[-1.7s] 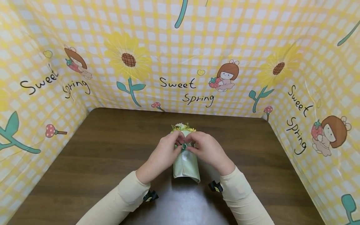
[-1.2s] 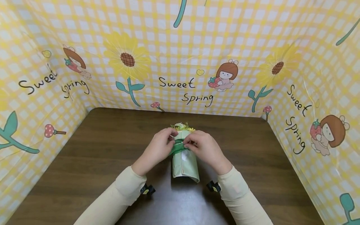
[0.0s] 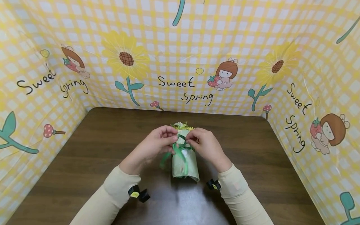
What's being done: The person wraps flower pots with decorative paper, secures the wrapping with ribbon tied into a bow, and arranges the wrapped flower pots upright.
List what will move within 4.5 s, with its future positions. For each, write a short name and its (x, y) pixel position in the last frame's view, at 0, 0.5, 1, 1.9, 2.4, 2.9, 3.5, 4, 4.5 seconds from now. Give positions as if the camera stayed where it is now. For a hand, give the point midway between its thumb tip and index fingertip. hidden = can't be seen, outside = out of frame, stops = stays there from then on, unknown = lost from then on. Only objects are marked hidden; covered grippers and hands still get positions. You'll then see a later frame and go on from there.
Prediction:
green ribbon: (181, 148) (191, 151) (189, 148) (189, 148) (189, 149) (187, 147) stops
left hand: (171, 135) (181, 154) (179, 140) (178, 141) (179, 142) (177, 143) (179, 143) (180, 144) unknown

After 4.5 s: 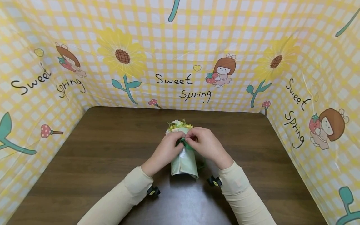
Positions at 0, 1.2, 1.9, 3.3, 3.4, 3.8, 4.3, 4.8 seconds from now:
right hand: (180, 139) (182, 138) (182, 138) (184, 137) (185, 137) (185, 139) (187, 141) (189, 141)

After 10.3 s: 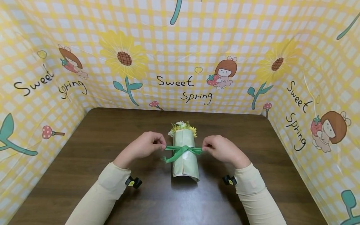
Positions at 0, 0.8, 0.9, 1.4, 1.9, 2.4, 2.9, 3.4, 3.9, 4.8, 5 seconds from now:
flower pot wrapped in pale green paper: (184, 153) (184, 153) (184, 153) (184, 153) (184, 153) (184, 151) (184, 141) (184, 136) (184, 137) stops
left hand: (159, 146) (160, 145) (160, 145) (164, 140) (169, 152) (169, 152) (171, 140) (170, 136) (170, 137) (170, 140) (171, 141)
right hand: (197, 149) (196, 147) (195, 147) (194, 138) (186, 149) (185, 148) (186, 138) (186, 135) (185, 137) (184, 140) (183, 141)

